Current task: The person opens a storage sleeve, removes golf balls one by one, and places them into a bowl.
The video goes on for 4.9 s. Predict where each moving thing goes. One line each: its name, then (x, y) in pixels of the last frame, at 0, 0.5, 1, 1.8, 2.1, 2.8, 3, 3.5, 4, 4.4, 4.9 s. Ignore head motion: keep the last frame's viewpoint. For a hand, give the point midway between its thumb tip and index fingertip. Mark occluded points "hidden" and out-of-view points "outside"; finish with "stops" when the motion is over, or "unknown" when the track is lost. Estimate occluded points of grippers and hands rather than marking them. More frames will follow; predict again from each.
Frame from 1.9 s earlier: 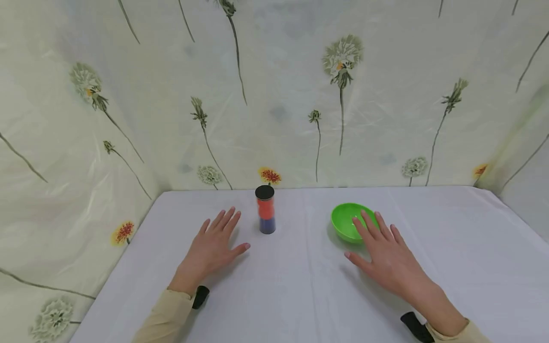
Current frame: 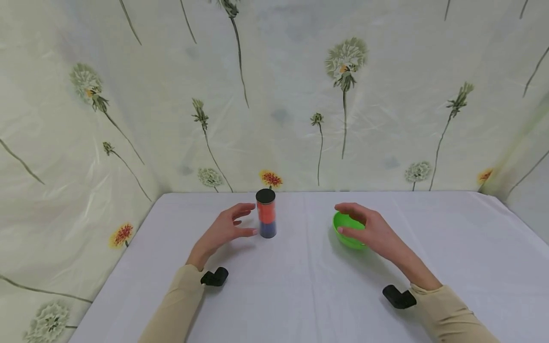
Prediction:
clear plastic golf ball sleeve: (267, 216) (267, 216) (267, 216) (265, 218) (264, 217) (264, 219) (264, 220) (265, 220) (268, 222) (271, 225) (274, 226)
black round cap: (265, 195) (265, 195) (265, 195) (265, 197) (266, 196) (275, 199) (278, 201) (283, 204) (288, 209) (293, 214) (298, 218)
orange golf ball: (266, 207) (266, 207) (266, 207) (265, 208) (265, 208) (270, 209) (271, 210) (275, 211) (279, 214) (284, 218) (288, 222)
left hand: (268, 217) (276, 215) (281, 214) (278, 215) (277, 215) (277, 217) (277, 217) (279, 218) (282, 221) (285, 224) (288, 227)
right hand: (344, 217) (343, 215) (342, 214) (337, 211) (337, 210) (331, 212) (329, 213) (325, 214) (319, 214) (315, 215) (309, 216)

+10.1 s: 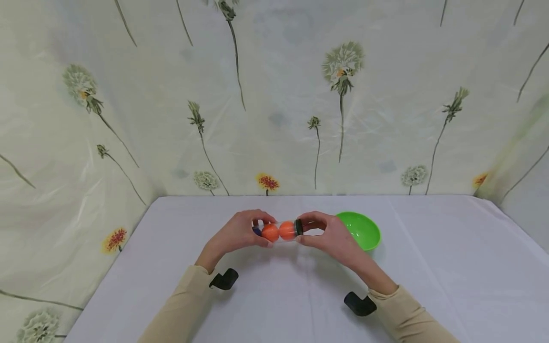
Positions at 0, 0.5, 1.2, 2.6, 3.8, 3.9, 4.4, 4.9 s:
clear plastic golf ball sleeve: (270, 232) (272, 231) (266, 226) (260, 225) stops
black round cap: (298, 227) (301, 226) (305, 223) (296, 227) (284, 229) stops
orange golf ball: (287, 231) (289, 230) (276, 221) (265, 214) (263, 219) stops
orange golf ball: (270, 232) (272, 230) (264, 227) (259, 225) stops
left hand: (285, 232) (286, 232) (278, 227) (272, 225) stops
right hand: (306, 227) (308, 225) (313, 221) (304, 225) (292, 228) (292, 228) (291, 226) (294, 218)

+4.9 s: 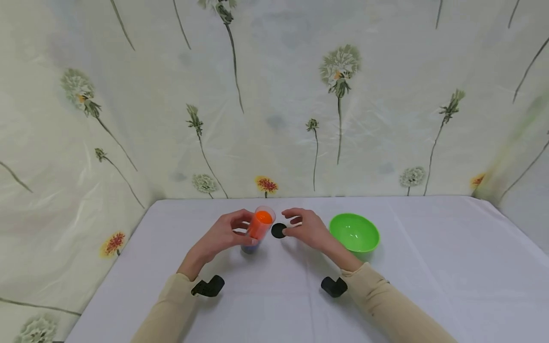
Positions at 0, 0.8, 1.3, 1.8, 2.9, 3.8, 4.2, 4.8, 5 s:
clear plastic golf ball sleeve: (258, 230) (257, 225) (259, 222) (259, 226) (255, 223) (253, 220) stops
orange golf ball: (262, 220) (264, 218) (269, 218) (271, 223) (269, 227) (279, 225) (280, 223) (295, 222) (302, 221)
orange golf ball: (257, 231) (255, 226) (257, 224) (256, 227) (252, 221) (259, 223) (249, 217) stops
right hand: (293, 220) (303, 217) (302, 220) (295, 222) (288, 225) (289, 221) (291, 220) (306, 220) (312, 218)

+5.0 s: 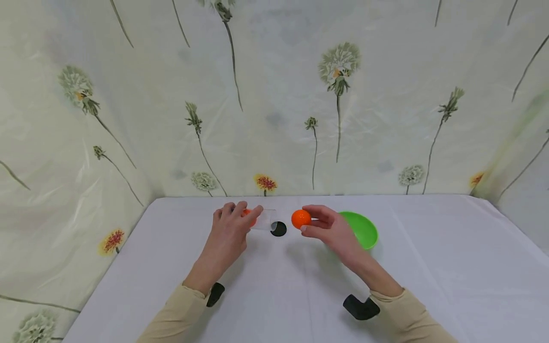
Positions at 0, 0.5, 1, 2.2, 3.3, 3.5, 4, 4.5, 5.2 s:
orange golf ball: (301, 219) (323, 215) (339, 219) (349, 229) stops
orange golf ball: (249, 217) (249, 217) (247, 219) (248, 220) (249, 219) (249, 218) (251, 219) (253, 219) (261, 222)
right hand: (311, 216) (329, 214) (345, 220) (357, 228) (333, 215) (325, 214) (301, 220) (290, 222) (288, 223)

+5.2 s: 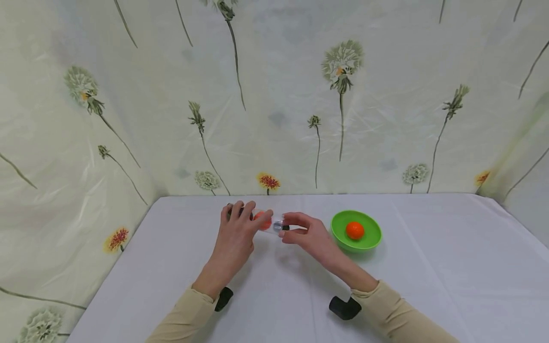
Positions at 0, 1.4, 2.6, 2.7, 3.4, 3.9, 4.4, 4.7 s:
orange golf ball: (263, 221) (289, 227) (322, 222) (326, 221) (347, 217) (348, 219) (344, 221) (344, 223)
right hand: (291, 222) (297, 225) (328, 221) (331, 219) (352, 215) (354, 218) (352, 220) (352, 222)

